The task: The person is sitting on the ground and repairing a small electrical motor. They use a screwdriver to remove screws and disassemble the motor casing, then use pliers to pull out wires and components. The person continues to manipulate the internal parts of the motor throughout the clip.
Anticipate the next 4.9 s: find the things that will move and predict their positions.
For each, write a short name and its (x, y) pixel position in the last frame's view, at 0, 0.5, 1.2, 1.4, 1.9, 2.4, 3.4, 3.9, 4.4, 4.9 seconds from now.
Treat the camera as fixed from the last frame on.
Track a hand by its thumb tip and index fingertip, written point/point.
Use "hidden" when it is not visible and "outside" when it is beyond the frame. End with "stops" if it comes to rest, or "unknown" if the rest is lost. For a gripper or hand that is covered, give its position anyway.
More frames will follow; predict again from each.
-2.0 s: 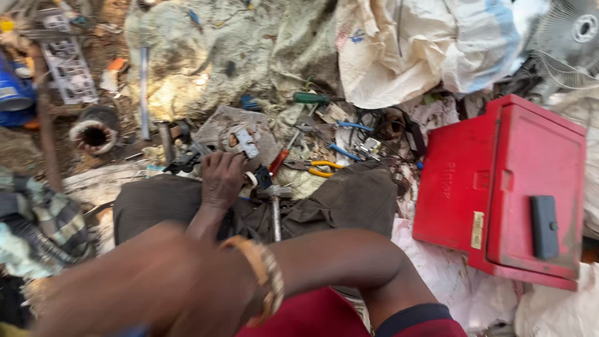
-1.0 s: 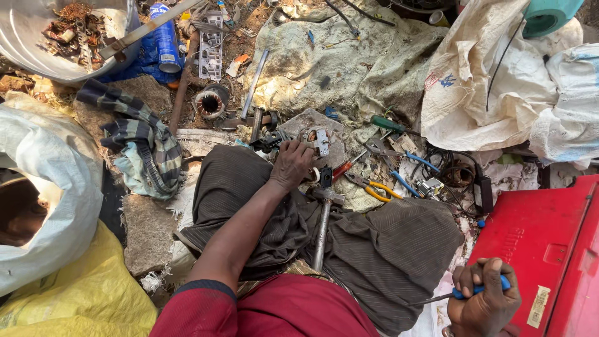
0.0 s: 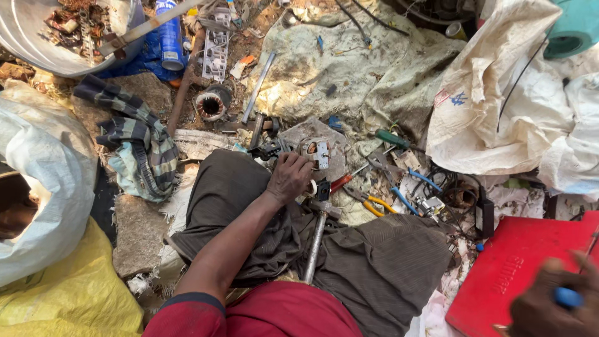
blue-handled screwdriver: (567, 296) (428, 256) (455, 246) (437, 252) (422, 244) (366, 215) (349, 162) stops
small electric motor with metal bracket: (316, 154) (315, 153) (316, 151) (315, 151) (318, 152) (318, 152) (322, 159) (328, 165) stops
left hand: (309, 170)/(309, 164) (310, 171)/(307, 164) (310, 167)/(311, 160) (310, 169)/(311, 162) (294, 156)/(288, 151) outside (320, 165)/(332, 150) (327, 175)/(338, 160) (330, 173)/(341, 161) (331, 174)/(344, 154)
right hand: (555, 254)/(574, 254) (415, 244)/(422, 236) (507, 220)/(489, 207) (478, 226)/(461, 215) (448, 217)/(433, 214) (374, 187)/(362, 188) (353, 166)/(365, 161) (361, 158)/(375, 159) (361, 161)/(376, 161) (357, 158)/(370, 159)

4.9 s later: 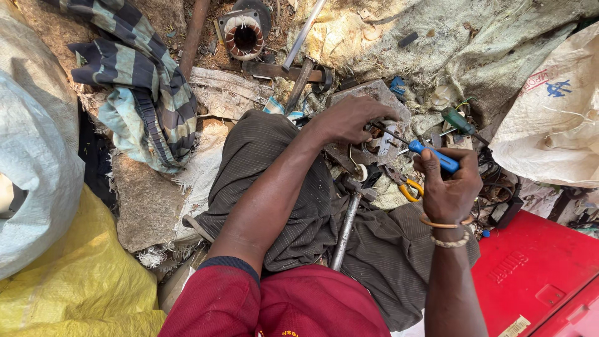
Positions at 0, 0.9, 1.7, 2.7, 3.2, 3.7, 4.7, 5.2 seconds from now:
blue-handled screwdriver: (416, 147) (410, 151) (412, 136) (408, 128) (421, 133) (416, 141) stops
left hand: (371, 143)/(393, 122) (369, 155)/(392, 126) (391, 136)/(393, 128) (390, 125)/(395, 122) (396, 131)/(402, 124) (389, 132)/(395, 126) (389, 127)/(393, 124) (391, 83)/(389, 74)
right hand: (427, 149)/(440, 152) (417, 171)/(404, 146) (404, 143)/(404, 124) (409, 142)/(422, 128) (414, 139)/(429, 128) (410, 142)/(409, 149) (417, 142)/(416, 131) (421, 146)/(433, 139)

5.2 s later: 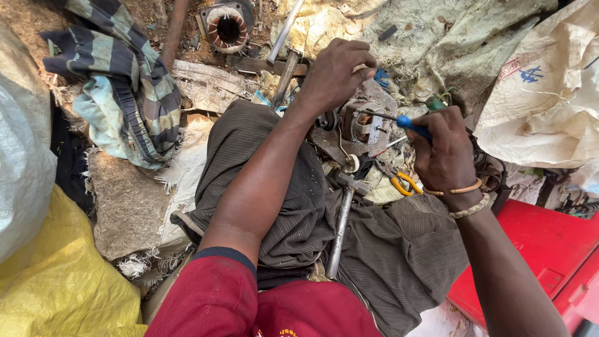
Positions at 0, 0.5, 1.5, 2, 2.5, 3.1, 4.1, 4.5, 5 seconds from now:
blue-handled screwdriver: (403, 122) (406, 129) (401, 122) (400, 141) (399, 157) (409, 196) (408, 206) (404, 210) (399, 207)
small electric motor with metal bracket: (365, 125) (365, 125) (365, 125) (365, 119) (366, 122) (361, 118) stops
left hand: (375, 76)/(371, 69) (352, 25)/(347, 20) (368, 63)/(356, 57) (356, 115)/(361, 101) (361, 98)/(370, 84) (328, 111)/(353, 93) (357, 103)/(352, 97) (353, 101)/(353, 96) (192, 77)/(184, 60)
right hand: (410, 129)/(420, 123) (421, 139)/(432, 128) (401, 142)/(408, 132) (322, 152)/(350, 124) (380, 152)/(397, 139) (396, 205)/(405, 193) (397, 214)/(404, 203) (392, 219)/(399, 207) (391, 207)/(398, 195)

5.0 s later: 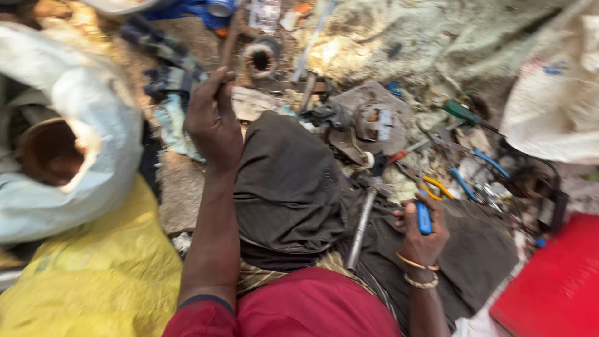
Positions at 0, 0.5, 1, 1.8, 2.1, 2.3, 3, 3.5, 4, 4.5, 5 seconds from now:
blue-handled screwdriver: (421, 206) (415, 182) (445, 171) (426, 136) (424, 140) (425, 140) (418, 143) (418, 145) (419, 152) (424, 132) (419, 148)
small electric motor with metal bracket: (374, 123) (374, 123) (371, 132) (370, 140) stops
left hand: (230, 89)/(224, 77) (206, 90)/(183, 70) (373, 142)/(383, 110) (381, 153)/(387, 130) (382, 154)/(388, 131) (382, 156)/(390, 132) (384, 155)/(391, 131) (383, 156)/(387, 124) (378, 160)/(380, 127) (380, 156)/(384, 123) (375, 157)/(392, 130)
right hand: (412, 206)/(420, 195) (408, 189)/(407, 176) (449, 177)/(456, 173) (443, 131)/(438, 137) (442, 137)/(436, 143) (446, 135)/(437, 146) (419, 146)/(426, 149) (418, 148)/(429, 156) (410, 151)/(411, 152) (411, 133)/(415, 129) (413, 145)/(414, 145)

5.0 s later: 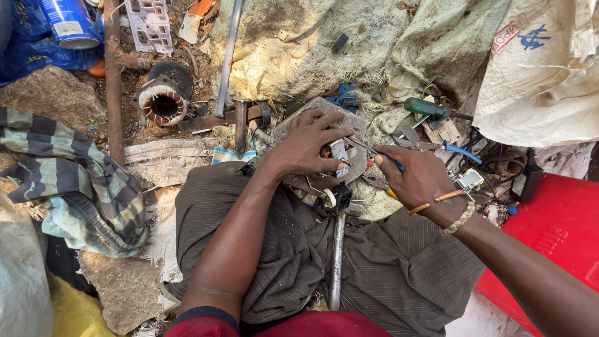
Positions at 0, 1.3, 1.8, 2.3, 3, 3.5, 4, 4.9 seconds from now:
blue-handled screwdriver: (384, 157) hidden (399, 206) (389, 226) (367, 200) (366, 198) (366, 193) (364, 182)
small electric motor with metal bracket: (332, 155) (333, 154) (325, 149) (314, 145) (330, 146) (335, 146) (334, 149) (334, 140)
left hand: (338, 170)/(352, 131) (339, 168)/(328, 126) (324, 180)/(321, 118) (306, 174)/(328, 120) (339, 175)/(347, 123) (339, 173)/(349, 127) (322, 178)/(345, 128) (331, 169)/(339, 145)
right hand: (376, 159)/(379, 151) (362, 140)/(364, 126) (392, 212)/(401, 194) (385, 232)/(392, 216) (360, 204)/(369, 195) (359, 202)/(368, 193) (360, 193)/(361, 179) (356, 186)/(372, 198)

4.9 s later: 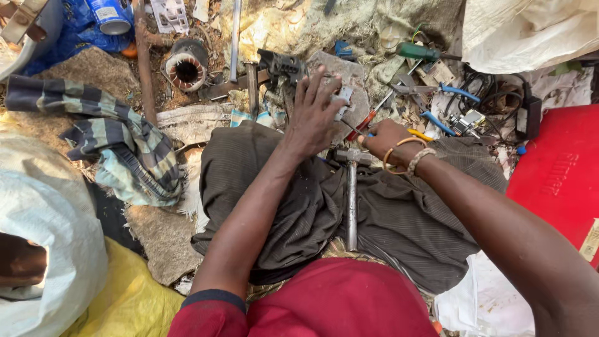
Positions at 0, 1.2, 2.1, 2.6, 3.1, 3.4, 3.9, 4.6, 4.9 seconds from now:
blue-handled screwdriver: (369, 137) (372, 129) (369, 124) (371, 124) (369, 130) (372, 127) (370, 124) (374, 126) (370, 118)
left hand: (337, 130)/(341, 104) (352, 120)/(343, 127) (348, 125)/(345, 109) (317, 84)/(310, 74) (323, 83)/(321, 75) (325, 87)/(323, 77) (325, 85)/(324, 79) (362, 122)/(354, 125) (363, 120)/(358, 121)
right hand: (362, 141)/(379, 152) (370, 139)/(379, 130) (371, 134)/(374, 121) (372, 126)/(379, 125) (370, 136)/(378, 132) (376, 131)/(380, 133) (383, 138)/(377, 127) (375, 130)/(382, 133) (364, 138)/(367, 124)

